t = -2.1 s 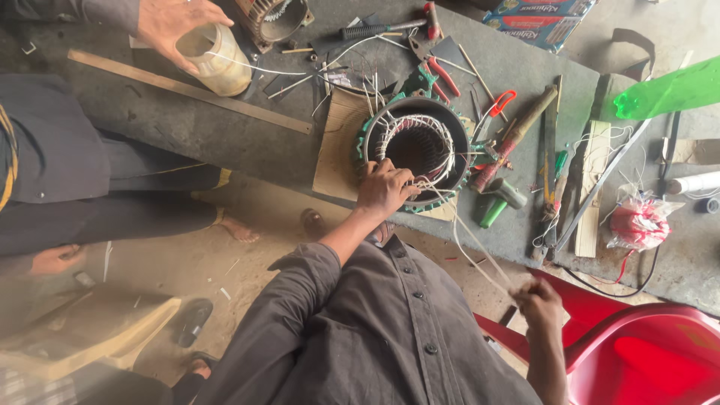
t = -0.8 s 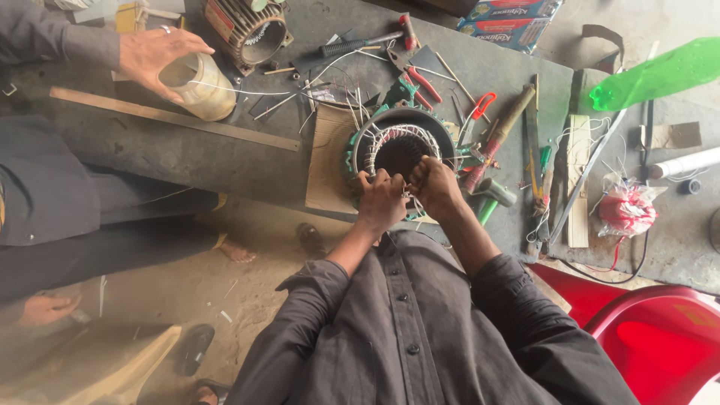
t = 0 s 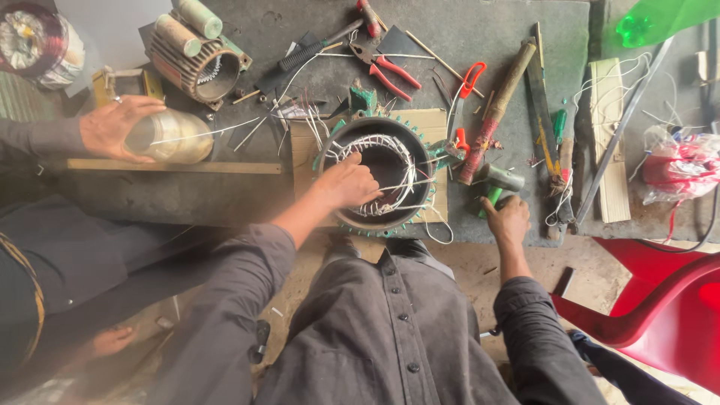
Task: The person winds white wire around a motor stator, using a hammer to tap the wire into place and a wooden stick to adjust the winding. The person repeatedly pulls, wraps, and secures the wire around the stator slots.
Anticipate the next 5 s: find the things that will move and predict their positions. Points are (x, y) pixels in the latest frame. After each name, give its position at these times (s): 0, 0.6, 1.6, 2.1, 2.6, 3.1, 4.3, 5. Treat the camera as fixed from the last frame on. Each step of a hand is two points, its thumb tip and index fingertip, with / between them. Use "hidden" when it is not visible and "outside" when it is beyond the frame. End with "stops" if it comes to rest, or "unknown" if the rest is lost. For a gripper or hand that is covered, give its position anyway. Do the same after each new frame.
green-handled mallet: (499, 185) (431, 269) (455, 280) (404, 234) (413, 313) (401, 235) (396, 193) (407, 160)
white binding cord: (414, 183) (407, 186) (407, 183) (400, 178) (403, 179) (406, 177) (415, 218) (418, 212)
left hand: (382, 193)/(364, 191) (383, 189)/(368, 185) (385, 181)/(372, 186) (382, 173)/(371, 181) (385, 171)/(375, 175) (386, 168)/(375, 170) (439, 259)/(424, 239) (447, 261)/(425, 236)
right hand: (477, 192)/(501, 195) (410, 255)/(420, 252) (405, 253)/(391, 270) (403, 259)/(394, 271) (395, 265)/(382, 268) (406, 258)/(382, 271) (403, 217)/(413, 221) (418, 196)/(425, 199)

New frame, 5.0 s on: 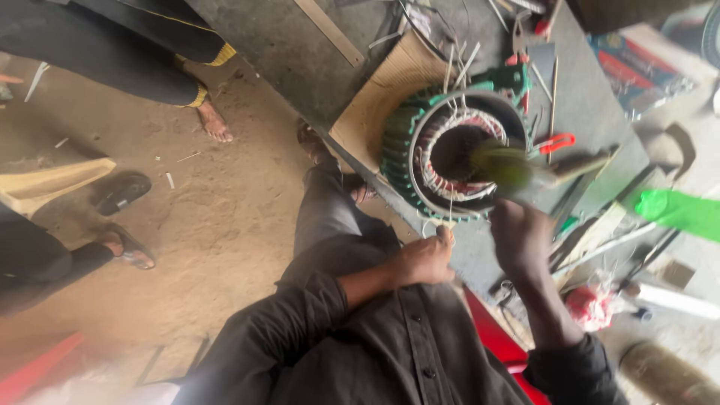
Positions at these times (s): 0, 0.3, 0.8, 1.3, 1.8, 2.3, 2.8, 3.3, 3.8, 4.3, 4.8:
green-handled mallet: (504, 170) (548, 131) (470, 168) (594, 139) (464, 159) (565, 134) (451, 167) (534, 177) (475, 189) (457, 174) (555, 236)
white binding cord: (451, 213) (452, 214) (451, 214) (449, 214) (444, 212) (438, 217) (424, 226) (424, 231) (424, 233) (430, 222) (437, 208)
left hand: (446, 271)/(437, 236) (445, 273)/(437, 236) (444, 277)/(440, 230) (437, 273)/(437, 239) (432, 275)/(432, 243) (425, 270)/(427, 245) (408, 277)/(418, 238) (392, 269)/(409, 258) (396, 272)/(411, 258) (402, 277)/(412, 271) (437, 253)/(423, 229)
right hand: (491, 207)/(487, 213) (495, 192)/(502, 182) (483, 176)/(466, 199) (548, 158)/(525, 159) (488, 162)/(472, 182) (540, 156)/(509, 166) (471, 180)/(451, 202) (502, 171)/(488, 188) (471, 201)/(445, 224) (465, 185)/(442, 204) (550, 231)/(542, 244)

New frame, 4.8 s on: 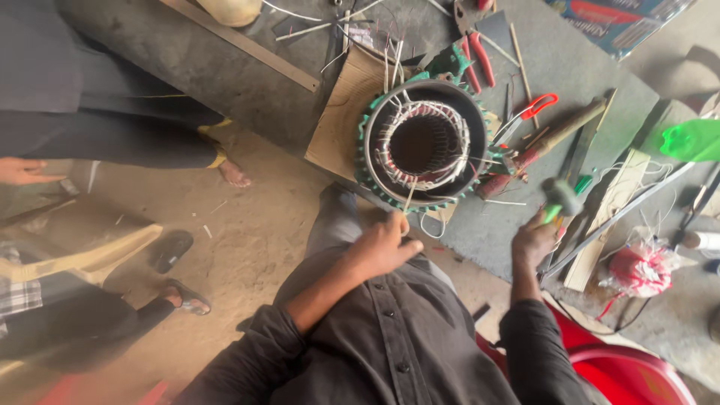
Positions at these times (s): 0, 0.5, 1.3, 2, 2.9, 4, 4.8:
green-handled mallet: (558, 201) (531, 208) stops
white binding cord: (409, 200) (415, 222) (408, 212) (431, 261) (418, 201) (491, 205) (462, 185)
left hand: (419, 243)/(402, 224) (447, 281)/(432, 262) (411, 271)/(425, 255) (438, 301)/(398, 294) (427, 164)/(393, 95) (419, 178)/(368, 122) (424, 181)/(379, 123)
right hand: (544, 197)/(544, 213) (465, 184)/(483, 166) outside (422, 183)/(409, 190) (415, 114)/(414, 135) (398, 207)/(404, 213) (450, 187)/(469, 165)

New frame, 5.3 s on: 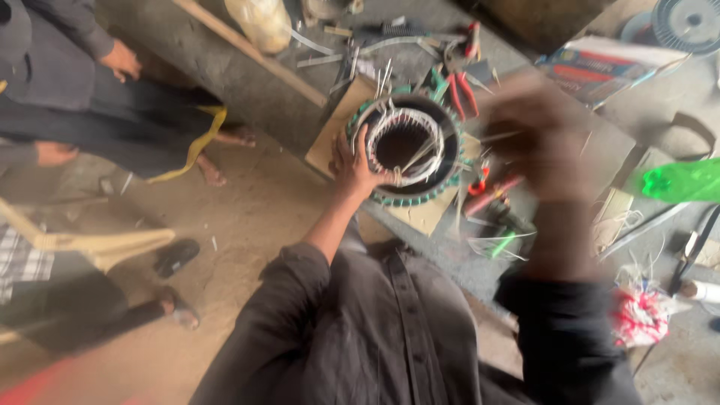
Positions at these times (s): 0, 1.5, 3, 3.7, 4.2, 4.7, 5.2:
white binding cord: (433, 152) (467, 189) (412, 218) (387, 274) (406, 302) (419, 345) (433, 371)
left hand: (406, 178)/(367, 117) (402, 181)/(393, 173) (389, 183)/(383, 174) (396, 181)/(390, 173) stops
right hand: (517, 115)/(492, 112) (446, 199)/(450, 206) (409, 262)/(414, 282) (349, 383)/(339, 388) outside outside outside

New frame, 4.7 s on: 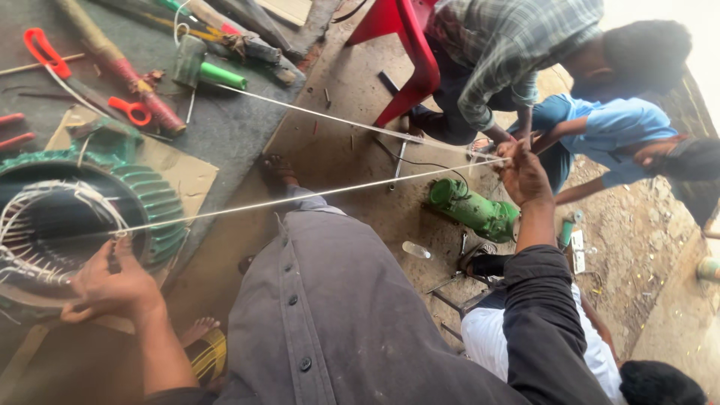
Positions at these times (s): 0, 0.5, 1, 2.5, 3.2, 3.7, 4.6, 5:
white binding cord: (326, 194) (345, 183) (349, 175) (296, 170) (257, 181) (189, 267) (136, 229) (115, 250)
right hand: (525, 135)/(511, 149) (573, 127)/(562, 132) (587, 104)/(567, 122) (446, 123)/(463, 106) (117, 243)/(134, 184) (172, 240)/(189, 251) (168, 228)/(179, 224) outside/(30, 248)

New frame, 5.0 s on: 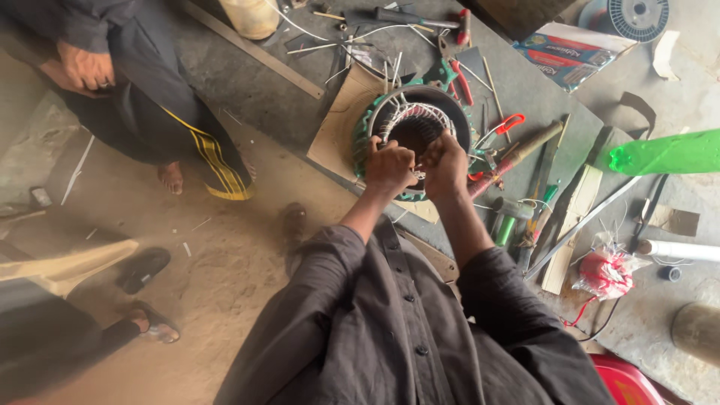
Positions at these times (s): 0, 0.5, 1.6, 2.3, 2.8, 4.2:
white binding cord: (417, 174) (420, 180) (287, 190) (300, 193) (485, 226) (488, 238)
left hand: (416, 172)/(413, 165) (445, 187)/(434, 176) (179, 226)/(177, 223) (220, 187)/(214, 197) (430, 273)/(439, 232) (465, 257)/(461, 248)
right hand: (444, 121)/(438, 137) (434, 181)/(427, 192) (461, 219)/(450, 211) (527, 286)/(514, 276) (443, 262)/(438, 235) (506, 271)/(488, 280)

